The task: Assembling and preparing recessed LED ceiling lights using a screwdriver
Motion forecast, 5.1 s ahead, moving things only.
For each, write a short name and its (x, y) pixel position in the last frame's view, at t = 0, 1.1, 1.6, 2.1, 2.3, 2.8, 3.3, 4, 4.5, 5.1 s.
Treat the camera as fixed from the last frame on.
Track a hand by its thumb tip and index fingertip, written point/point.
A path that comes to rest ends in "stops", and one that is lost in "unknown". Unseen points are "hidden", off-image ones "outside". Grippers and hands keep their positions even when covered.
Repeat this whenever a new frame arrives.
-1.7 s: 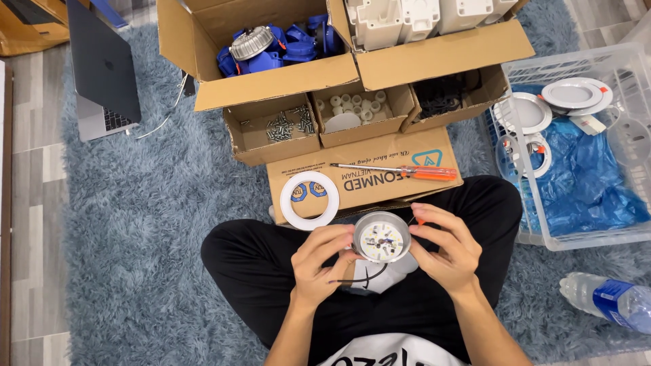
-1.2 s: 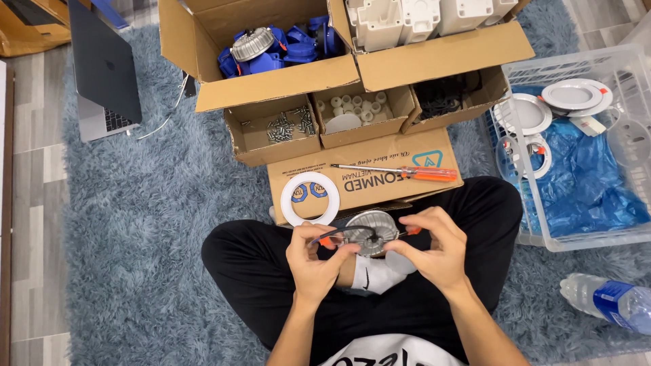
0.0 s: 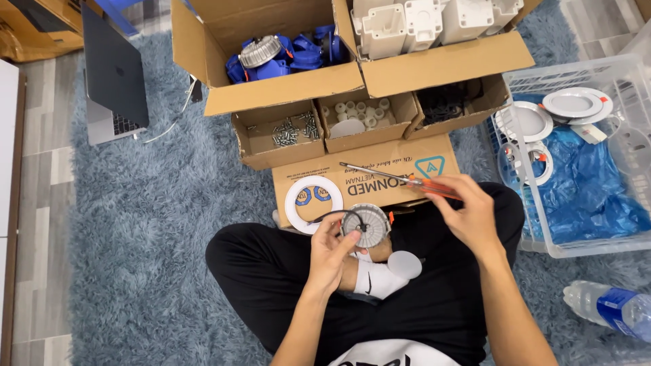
orange-handled screwdriver: (410, 181) (462, 229) (459, 231) (446, 246) (449, 243) (452, 246) (460, 245) (462, 248) (451, 254) (465, 234)
left hand: (358, 231)/(350, 214) (361, 234)/(351, 211) (361, 236)/(350, 213) (366, 238)/(355, 217) (368, 239)/(359, 220) (367, 239)/(359, 222) (365, 241)/(356, 220) (367, 244)/(359, 224) (369, 242)/(363, 225) (368, 242)/(362, 219)
right hand: (427, 195)/(430, 182) (510, 243)/(563, 232) (505, 245)/(562, 231) (482, 285)/(519, 271) (479, 273)/(537, 254) (487, 281)/(541, 269) (494, 278)/(560, 261) (505, 282)/(569, 264) (503, 294)/(545, 291) (513, 252)/(571, 230)

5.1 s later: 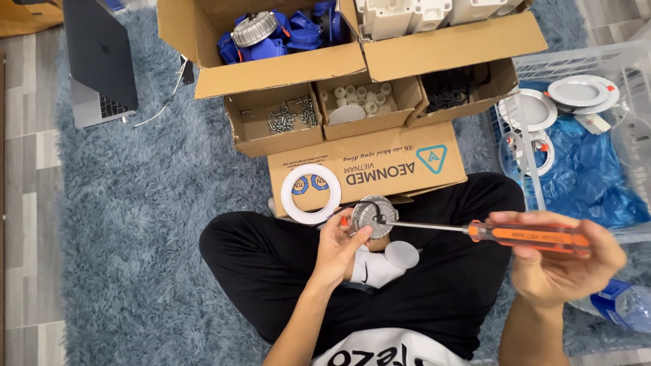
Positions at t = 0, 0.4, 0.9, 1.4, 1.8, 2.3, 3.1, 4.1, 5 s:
round silver LED housing with black wire: (373, 217) (373, 217) (368, 211) (366, 209) (366, 211) (360, 209) (359, 212) (357, 210) (368, 224)
orange-handled screwdriver: (471, 230) (473, 230) (447, 248) (453, 240) (460, 241) (450, 241) (450, 236) (451, 233) (434, 154)
left hand: (368, 233)/(361, 210) (369, 233)/(362, 211) (366, 229)/(356, 209) (364, 228)/(355, 210) (366, 230)/(356, 212) (360, 226)/(352, 208) (359, 226)/(353, 208) (353, 220)/(347, 203) (350, 221)/(352, 216)
right hand: (520, 248)/(585, 227) (522, 252)/(592, 230) (520, 292)/(534, 284) (497, 266)/(543, 259) (492, 245)/(545, 232) (473, 261)/(524, 234) (478, 251)/(531, 225) (478, 246)/(506, 217) (461, 163)/(471, 152)

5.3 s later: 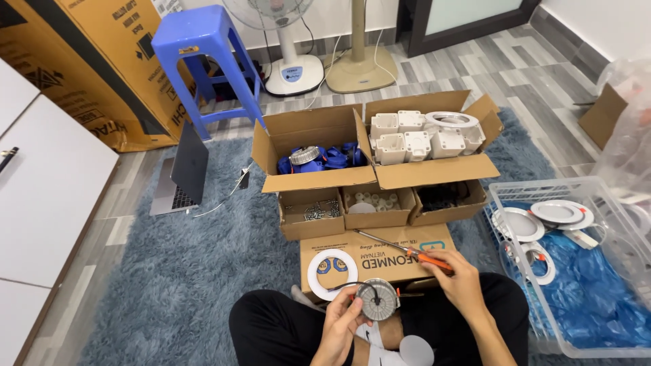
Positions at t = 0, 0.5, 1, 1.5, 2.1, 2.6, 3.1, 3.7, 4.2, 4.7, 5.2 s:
round silver LED housing with black wire: (377, 299) (385, 302) (384, 303) (385, 296) (373, 272) (326, 142) stops
white round diffuser disc: (416, 351) (416, 351) (416, 351) (416, 351) (416, 351) (412, 346) (410, 344) (394, 307) (385, 301) stops
left hand: (359, 300)/(367, 290) (367, 308)/(371, 293) (369, 314)/(370, 294) (375, 313)/(363, 291) (342, 286)/(355, 270) (318, 148)/(309, 141) (323, 184)/(319, 180) (386, 317)/(387, 302) (370, 308)/(373, 299) (367, 310)/(368, 290) (369, 308)/(372, 296)
right hand: (425, 267)/(428, 256) (397, 311)/(394, 280) (392, 314)/(394, 290) (394, 304)/(402, 289) (408, 302)/(409, 278) (420, 342)/(406, 336) (424, 349)/(414, 327) (410, 308)/(410, 301) (405, 312)/(401, 304) stops

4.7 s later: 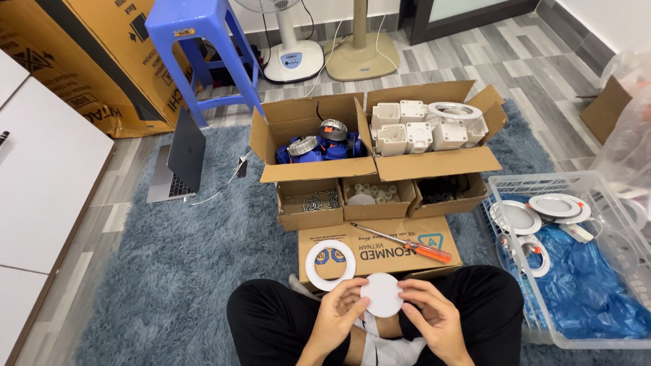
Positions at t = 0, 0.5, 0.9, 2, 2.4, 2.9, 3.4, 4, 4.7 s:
white round diffuser disc: (381, 295) (383, 297) (382, 303) (382, 298) (383, 296) (380, 299) (378, 293) (395, 192) (395, 199)
white plastic trim ring: (330, 264) (330, 264) (330, 264) (330, 264) (330, 264) (330, 264) (330, 264) (330, 264) (359, 272)
left hand: (366, 303)/(368, 283) (368, 301)/(372, 289) (365, 300)/(372, 291) (361, 295)/(371, 290) (366, 300)/(366, 284) (362, 295)/(372, 293) (368, 302)/(365, 280) (347, 288)/(340, 273) (333, 277)/(344, 271)
right hand: (404, 309)/(398, 299) (404, 308)/(402, 297) (403, 312)/(398, 302) (402, 310)/(398, 300) (400, 306)/(403, 277) (400, 308)/(395, 302) (395, 303)/(395, 279) (409, 203)/(408, 195) (378, 270)/(375, 258)

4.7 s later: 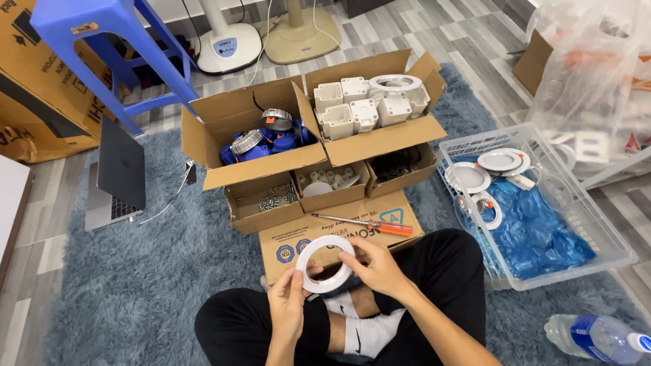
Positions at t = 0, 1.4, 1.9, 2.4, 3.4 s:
white plastic trim ring: (325, 263) (346, 248) (403, 82) (395, 81) (396, 77)
left hand: (300, 273)/(312, 264) (319, 268)/(318, 252) (325, 268)/(323, 262) (326, 268)/(324, 261) (330, 263)/(329, 259)
right hand: (343, 258)/(339, 246) (374, 237)/(370, 232) (423, 87)/(425, 84) (414, 78)/(410, 76) (521, 178)/(522, 174)

